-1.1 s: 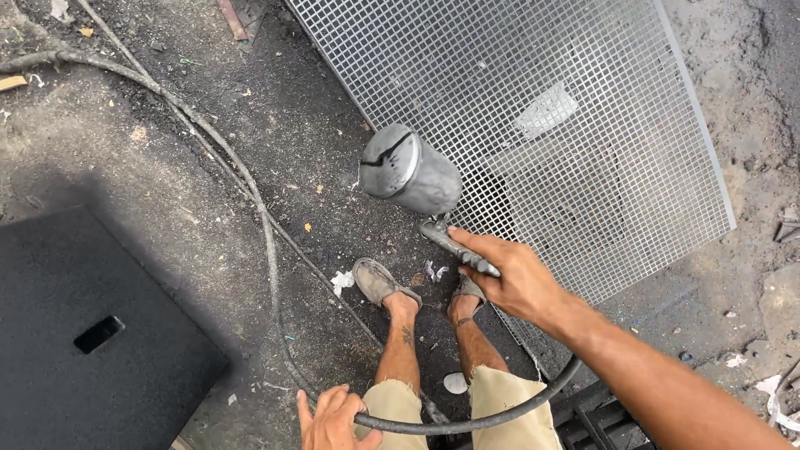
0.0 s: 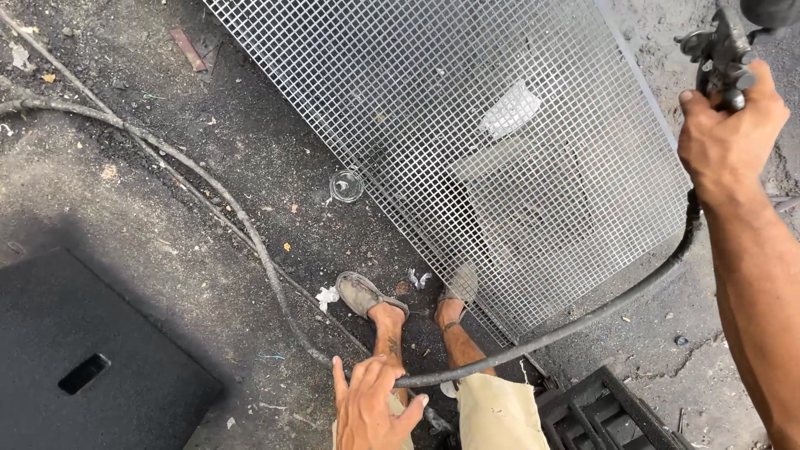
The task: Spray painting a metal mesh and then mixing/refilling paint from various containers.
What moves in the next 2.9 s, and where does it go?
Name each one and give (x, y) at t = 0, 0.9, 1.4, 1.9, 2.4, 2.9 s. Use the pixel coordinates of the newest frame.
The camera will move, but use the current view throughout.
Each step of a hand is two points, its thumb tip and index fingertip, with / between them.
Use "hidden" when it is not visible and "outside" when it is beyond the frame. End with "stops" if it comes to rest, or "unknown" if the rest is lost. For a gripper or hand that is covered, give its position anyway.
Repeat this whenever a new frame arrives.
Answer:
paint spray gun with gray cup: (729, 53) (439, 219) (440, 225) (619, 129) (751, 82) (584, 178)
black air hose: (394, 381) (341, 441) (349, 437) (381, 403) (414, 393) (372, 430)
left hand: (423, 399)/(400, 382) outside/(343, 442) (367, 449)/(351, 438) (408, 418)/(389, 407) (443, 406)/(421, 388) (405, 438)/(382, 428)
right hand: (690, 91)/(714, 81) (472, 275)/(455, 237) (477, 274)/(456, 243) (605, 174)/(618, 152) (709, 117)/(734, 109) (578, 230)/(596, 195)

